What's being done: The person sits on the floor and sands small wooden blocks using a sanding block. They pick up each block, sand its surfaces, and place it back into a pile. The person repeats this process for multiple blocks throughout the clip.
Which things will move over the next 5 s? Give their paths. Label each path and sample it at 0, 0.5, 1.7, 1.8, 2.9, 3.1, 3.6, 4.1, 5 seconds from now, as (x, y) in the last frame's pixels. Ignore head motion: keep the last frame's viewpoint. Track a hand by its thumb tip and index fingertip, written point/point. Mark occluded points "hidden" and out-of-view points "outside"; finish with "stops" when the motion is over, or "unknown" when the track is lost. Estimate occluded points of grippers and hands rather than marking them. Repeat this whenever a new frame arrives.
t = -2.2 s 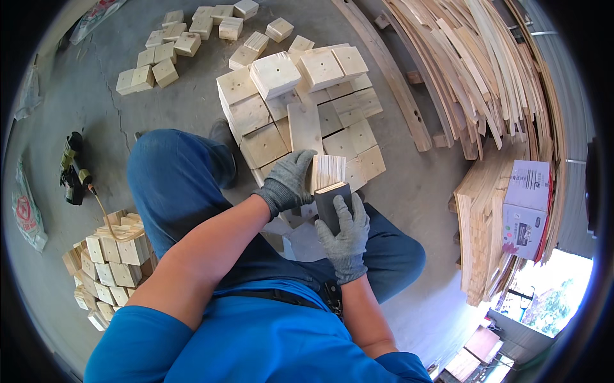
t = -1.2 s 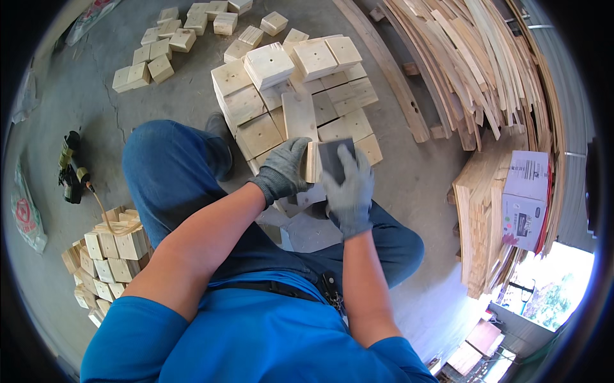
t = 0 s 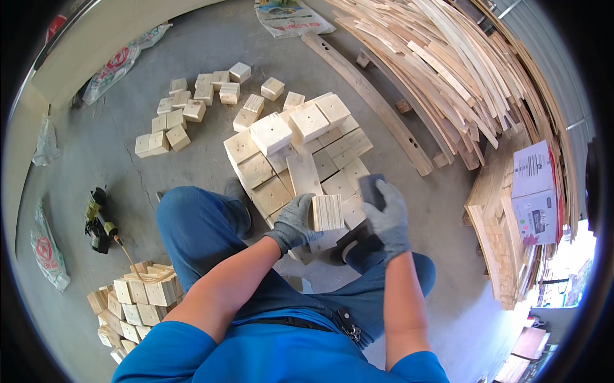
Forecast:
dark gray sanding block: (373, 194) (411, 220) (396, 222) (396, 222) (392, 227) (391, 227) (390, 226) (379, 229) (331, 205)
layered wooden block: (327, 213) (316, 209) (303, 203) (304, 203) (319, 204) (317, 191) (319, 208) stops
left hand: (321, 232)/(314, 197) (313, 233)/(301, 188) (298, 228)/(294, 183) (298, 228)/(294, 182) (313, 226)/(311, 185) (309, 213)/(310, 172) (304, 242)/(321, 213) (313, 235)/(301, 183) (322, 231)/(313, 193)
right hand: (367, 206)/(382, 184) (409, 219)/(418, 208) (384, 235)/(399, 216) (384, 235)/(399, 216) (384, 241)/(396, 220) (384, 242)/(396, 220) (384, 242)/(397, 219) (370, 243)/(387, 222) (322, 221)/(335, 194)

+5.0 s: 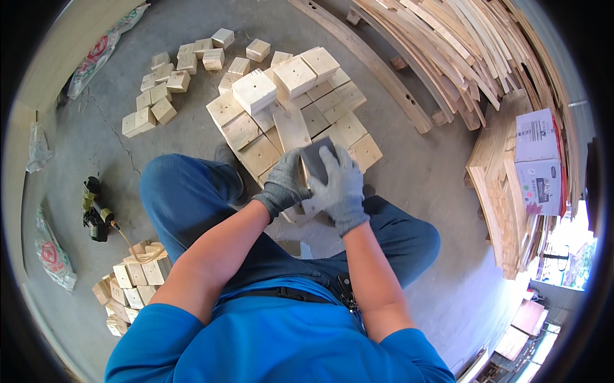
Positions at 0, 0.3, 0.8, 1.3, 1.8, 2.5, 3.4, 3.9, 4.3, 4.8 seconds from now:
dark gray sanding block: (320, 161) (323, 193) (327, 145) (338, 158) (335, 159) (339, 161) (340, 170) stops
layered wooden block: (313, 167) (316, 164) (316, 167) (305, 156) (300, 174) (329, 193) (332, 222) (410, 176) (426, 152) (389, 134)
left hand: (315, 190)/(302, 150) (315, 191)/(301, 151) (313, 192)/(301, 153) (294, 169)/(276, 139) (272, 176)/(276, 154) (298, 206)/(300, 157) (296, 188)/(313, 188) (292, 165)/(284, 140) (320, 163)/(321, 129) (305, 174)/(308, 149)
right hand: (312, 178)/(324, 149) (315, 213)/(326, 183) (321, 162)/(338, 138) (327, 172)/(349, 152) (331, 167)/(352, 151) (335, 176)/(336, 161) (314, 226)/(313, 179) (396, 170)/(391, 164) (421, 151)/(414, 152) (384, 138)/(385, 145)

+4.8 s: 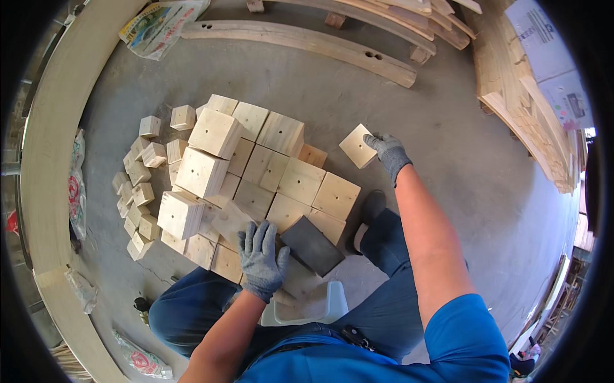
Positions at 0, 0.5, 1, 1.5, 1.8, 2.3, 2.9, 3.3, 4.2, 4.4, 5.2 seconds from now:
dark gray sanding block: (312, 246) (312, 246) (312, 246) (312, 246) (312, 246) (312, 246) (310, 233) (309, 233) (320, 248) (323, 267) (277, 245)
layered wooden block: (361, 146) (313, 149) (312, 155) (313, 156) (313, 156) hidden hidden hidden hidden hidden hidden
layered wooden block: (180, 214) (180, 214) (180, 214) (180, 214) (180, 214) (180, 214) (178, 216) (184, 205) (278, 264) (280, 259) (284, 259)
left hand: (284, 251)/(272, 227) (279, 259)/(274, 237) (279, 259)/(273, 238) (277, 256)/(272, 232) (283, 243)/(275, 222) (270, 256)/(244, 238) (200, 236)/(153, 222) (200, 221)/(156, 203) (283, 283)/(249, 250) (286, 280)/(249, 245) (290, 282)/(259, 245)
right hand: (364, 136)/(372, 137) (319, 147)/(322, 146) (310, 154)/(310, 152) (344, 142)/(351, 137) (397, 137)/(403, 129) (330, 247)/(353, 207) (313, 254)/(324, 216) (314, 253)/(324, 217) (322, 263)/(334, 227) (325, 279)/(336, 248) (289, 259)/(283, 227)

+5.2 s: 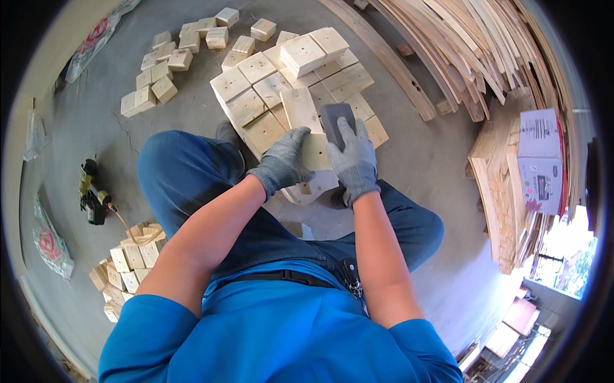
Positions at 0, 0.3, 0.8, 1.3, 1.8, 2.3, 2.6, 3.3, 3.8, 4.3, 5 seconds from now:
dark gray sanding block: (340, 126) (341, 176) (350, 126) (351, 172) (341, 133) (346, 183) (341, 128) (347, 175) (342, 140) (363, 182) (353, 178)
left hand: (311, 175)/(306, 130) (312, 176)/(307, 131) (311, 175)/(304, 129) (307, 173)/(299, 127) (300, 170)/(293, 125) (304, 175)/(296, 128) (303, 172)/(296, 127) (307, 175)/(300, 129) (309, 177)/(301, 130) (309, 172)/(301, 127) (318, 154)/(308, 140)
right hand: (332, 148)/(343, 122) (334, 199)/(345, 170) (343, 137)/(357, 118) (352, 180)/(353, 166) (339, 137)/(336, 128) (337, 197)/(352, 176) (334, 138)/(342, 124) (346, 183)/(351, 165) (345, 149)/(347, 136) (365, 187)/(365, 175) (352, 184)/(355, 170)

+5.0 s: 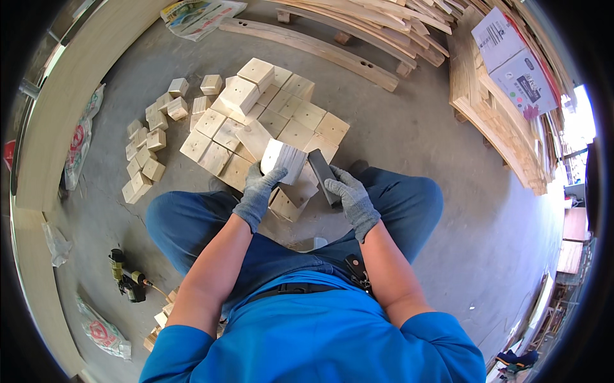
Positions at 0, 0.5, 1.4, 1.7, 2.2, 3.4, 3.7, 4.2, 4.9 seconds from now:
dark gray sanding block: (325, 177) (320, 177) (307, 171) (289, 136) (306, 183) (263, 144) (293, 184) (270, 139) (290, 153)
left hand: (284, 171)/(276, 162) (286, 191)/(263, 161) (298, 190)/(278, 159) (298, 188)/(279, 158) (298, 187)/(277, 156) (298, 188)/(275, 155) (301, 187)/(280, 157) (299, 188)/(275, 155) (296, 190)/(274, 158)
right hand: (326, 182)/(328, 169) (323, 185)/(323, 169) (309, 195)/(303, 169) (293, 156)/(289, 132) (311, 208)/(302, 181) (271, 168)/(264, 143) (304, 210)/(292, 186) (275, 158)/(270, 135) (298, 175)/(290, 150)

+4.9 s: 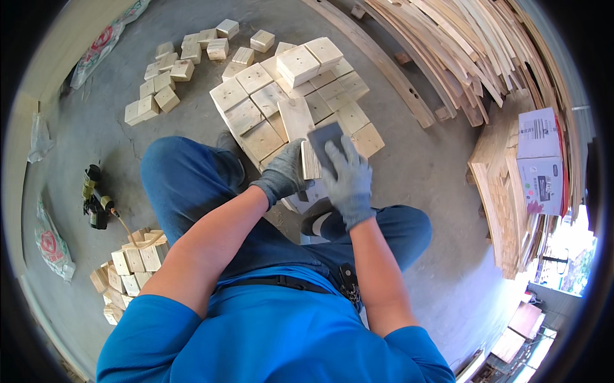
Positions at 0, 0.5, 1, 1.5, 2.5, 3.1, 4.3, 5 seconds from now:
dark gray sanding block: (328, 147) (338, 173) (324, 126) (344, 132) (361, 175) (364, 188) (314, 154) (332, 179)
layered wooden block: (316, 160) (320, 160) (320, 159) (321, 161) (318, 159) (318, 141) (311, 145) (322, 149)
left hand: (311, 182)/(302, 142) (316, 186)/(306, 143) (314, 183)/(303, 142) (316, 180)/(307, 145) (309, 186)/(300, 138) (306, 162)/(314, 130) (310, 173)/(303, 133) (313, 174)/(307, 134)
right hand: (326, 171)/(330, 145) (331, 200)/(338, 172) (326, 142)/(328, 121) (350, 145)/(353, 128) (366, 181)/(369, 170) (368, 193)/(368, 183) (310, 183)/(312, 158) (324, 204)/(330, 180)

